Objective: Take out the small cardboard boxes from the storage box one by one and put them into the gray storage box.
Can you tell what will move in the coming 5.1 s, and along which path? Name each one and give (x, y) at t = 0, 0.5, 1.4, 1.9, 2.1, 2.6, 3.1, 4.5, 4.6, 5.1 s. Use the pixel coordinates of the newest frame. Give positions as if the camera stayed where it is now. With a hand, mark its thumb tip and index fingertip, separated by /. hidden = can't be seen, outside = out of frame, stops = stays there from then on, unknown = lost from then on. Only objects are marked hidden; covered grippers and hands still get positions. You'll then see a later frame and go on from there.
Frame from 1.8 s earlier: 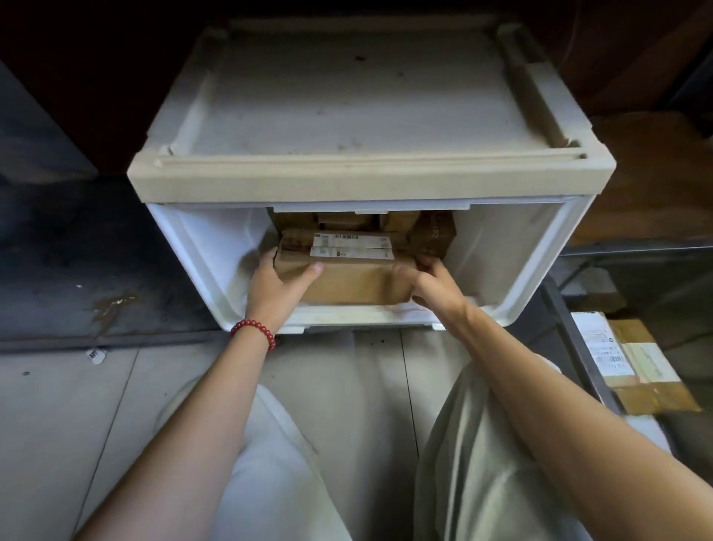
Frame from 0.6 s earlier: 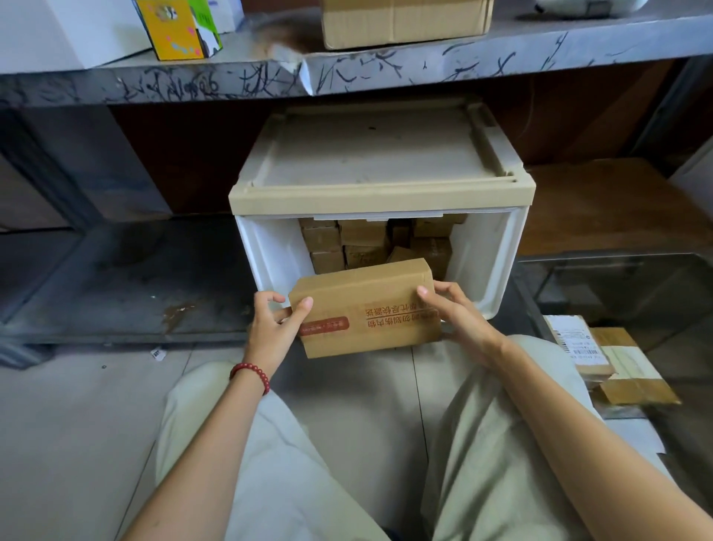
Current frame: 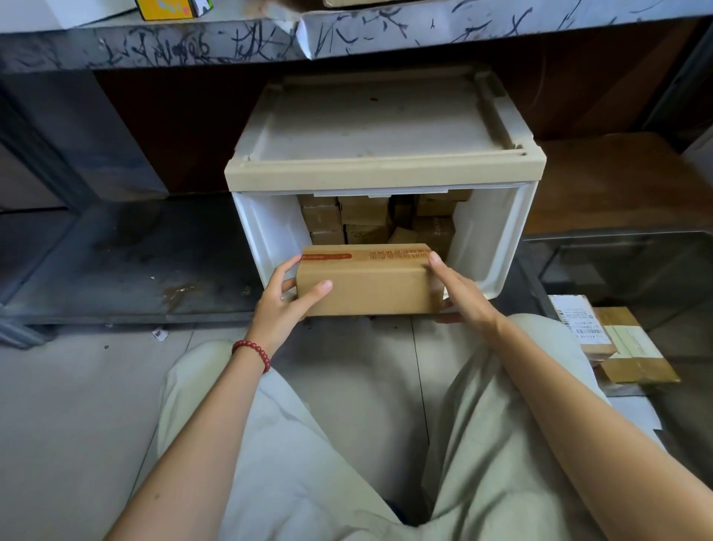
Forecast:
long cardboard box with red print and white label: (369, 280) (378, 271) outside outside outside (652, 362) (612, 333) hidden hidden hidden
left hand: (329, 281)/(303, 255) (336, 283)/(304, 249) (609, 262)/(572, 205) (670, 320)/(675, 271) (654, 326)/(655, 288) (599, 288)/(602, 275) (604, 312)/(581, 293) (404, 268)/(394, 242) (388, 266)/(377, 241) (391, 262)/(375, 240)
right hand: (433, 255)/(425, 262) (411, 274)/(429, 254) outside outside outside (703, 387)/(712, 407) (589, 365)/(615, 364) (458, 264)/(466, 249) (431, 260)/(443, 244) (426, 264)/(442, 246)

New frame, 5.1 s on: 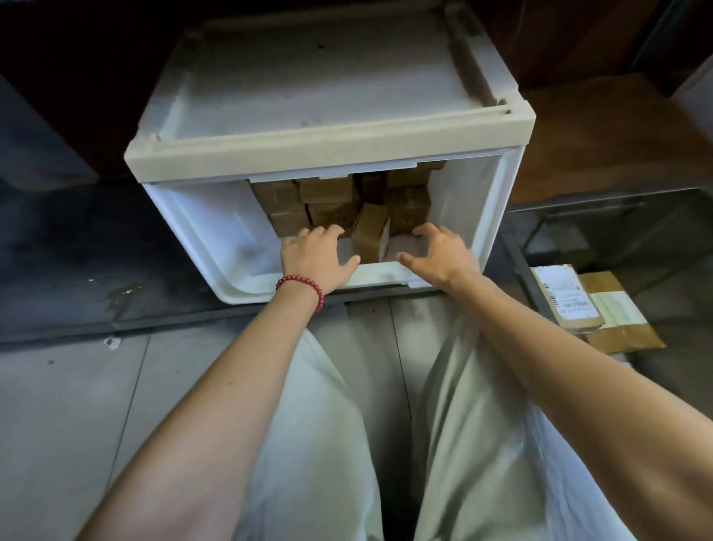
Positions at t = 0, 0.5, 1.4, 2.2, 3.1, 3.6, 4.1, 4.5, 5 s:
slim cardboard box with torn white label: (371, 232) (376, 227) (341, 236) (351, 256) (530, 245) (636, 291) (579, 315) (544, 312) (543, 301)
left hand: (358, 251)/(338, 225) (385, 233)/(358, 211) (320, 245)/(309, 225) (315, 281)/(291, 253) (505, 244)/(474, 197) (665, 281)/(634, 222) (609, 290)/(600, 259) (575, 274)/(565, 257) (571, 271)/(566, 248)
right hand: (397, 250)/(415, 226) (399, 249)/(415, 223) (368, 283)/(404, 225) (376, 266)/(400, 243) (598, 230)/(601, 223) outside (627, 330)/(621, 340) (558, 320)/(565, 330) (561, 307)/(583, 311)

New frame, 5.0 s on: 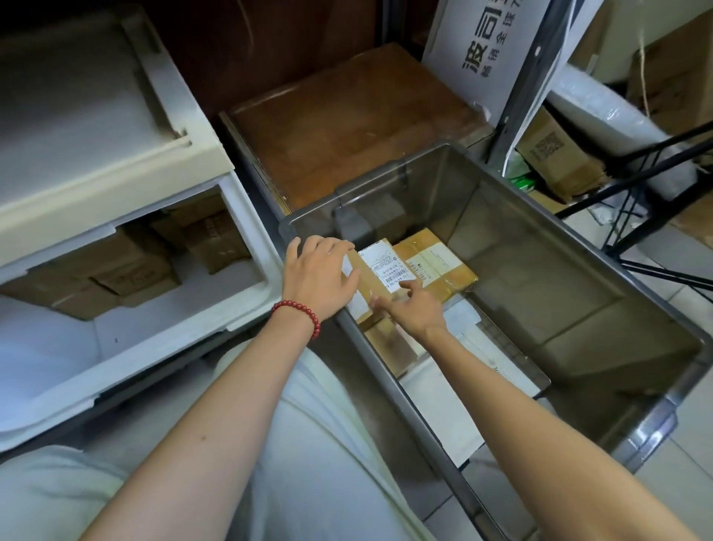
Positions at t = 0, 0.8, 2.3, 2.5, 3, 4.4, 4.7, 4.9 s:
cardboard box with black-scribbled label: (87, 259) (87, 259) (87, 259) (87, 259) (87, 259) (115, 297) (129, 329) (126, 354)
left hand: (356, 263)/(350, 240) (189, 352)/(175, 314) (101, 332)/(68, 302) (113, 315)/(76, 290) (96, 289)/(59, 269) unknown
right hand: (371, 292)/(398, 283) (239, 324)/(267, 280) (124, 302)/(145, 254) (119, 291)/(141, 245) (87, 267)/(131, 229) (126, 275)/(156, 269) (148, 303)/(168, 300) (148, 322)/(168, 319)

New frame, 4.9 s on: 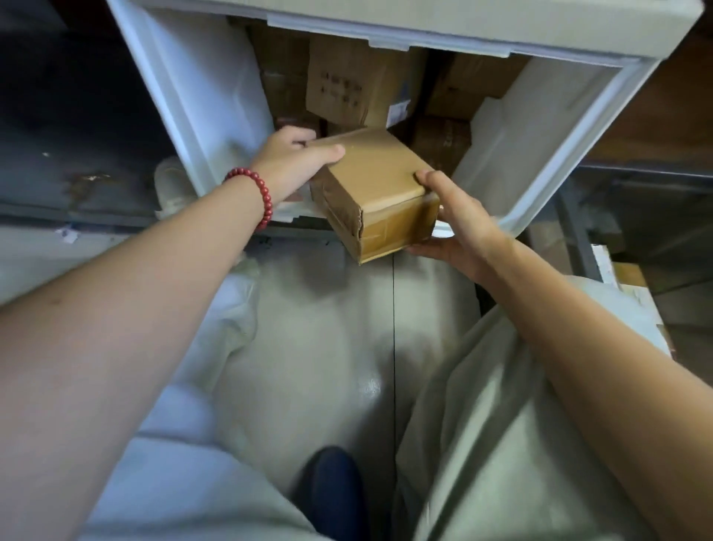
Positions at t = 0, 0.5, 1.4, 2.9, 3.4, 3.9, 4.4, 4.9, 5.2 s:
cardboard box with black-scribbled label: (374, 192) (370, 231) (341, 218) outside (697, 312) (660, 281) stops
left hand: (342, 144)/(319, 133) (324, 227)/(293, 190) (313, 259)/(258, 181) outside (694, 311)/(697, 269) (669, 287)/(676, 246) (681, 259)/(675, 214) (487, 203)/(475, 155) (347, 192)/(329, 139)
right hand: (416, 174)/(412, 186) (441, 197)/(445, 222) (439, 178)/(389, 233) outside outside (701, 295)/(682, 290) outside (567, 207)/(571, 183) (409, 184)/(443, 146)

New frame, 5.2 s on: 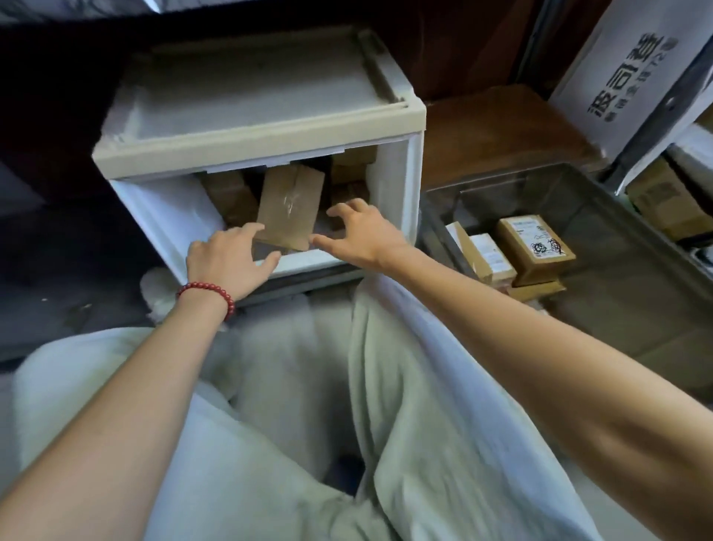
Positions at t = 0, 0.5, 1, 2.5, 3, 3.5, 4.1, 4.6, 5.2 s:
taped cardboard box with black handling symbols: (290, 205) (290, 205) (290, 206) (283, 265) (243, 285) (232, 282) (255, 284) (262, 277) (358, 181)
left hand: (277, 249)/(260, 223) (274, 251)/(248, 222) (280, 239)/(254, 223) (266, 275)/(247, 263) (242, 279)/(207, 272) (185, 275)/(189, 285) (193, 277)/(181, 280) (201, 271)/(197, 270) (306, 169)/(278, 157)
right hand: (309, 233)/(327, 207) (309, 244)/(331, 211) (294, 227)/(312, 217) (310, 232)/(312, 242) (273, 269)/(254, 255) (288, 252)/(299, 236) (304, 250)/(311, 237) (296, 238)/(306, 220) (405, 157)/(416, 128)

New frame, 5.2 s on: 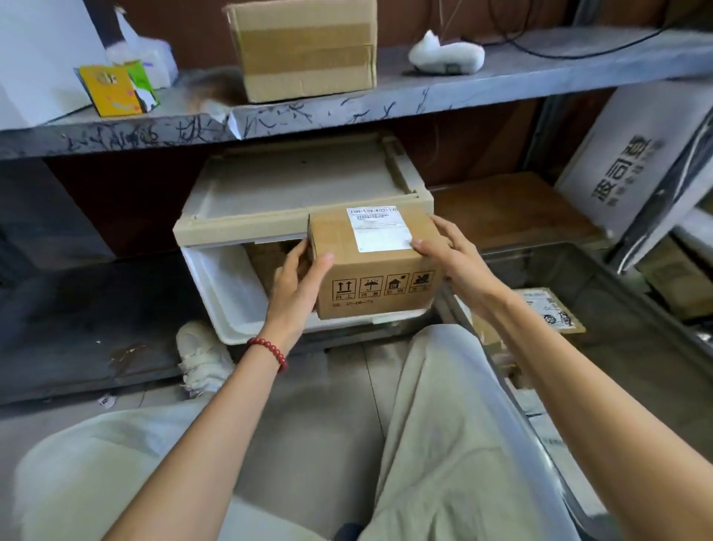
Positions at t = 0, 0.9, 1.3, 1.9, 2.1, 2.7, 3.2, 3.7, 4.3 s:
taped cardboard box with black handling symbols: (373, 258) (630, 318) (639, 365) (572, 461) (571, 458) (574, 451) hidden hidden hidden
left hand: (335, 248)/(315, 235) (577, 313)/(541, 277) (587, 369)/(554, 347) (561, 391)/(551, 374) (547, 353)/(536, 339) (476, 317)/(467, 294) (357, 302)/(343, 272) (307, 311)/(291, 287) (307, 301)/(297, 278)
right hand: (414, 238)/(425, 215) (631, 326)/(652, 325) (645, 367)/(663, 361) (581, 444)/(584, 435) (566, 432)/(583, 426) (502, 316)/(514, 306) (385, 275)/(393, 262) (344, 294)/(353, 277) (330, 286)/(334, 266)

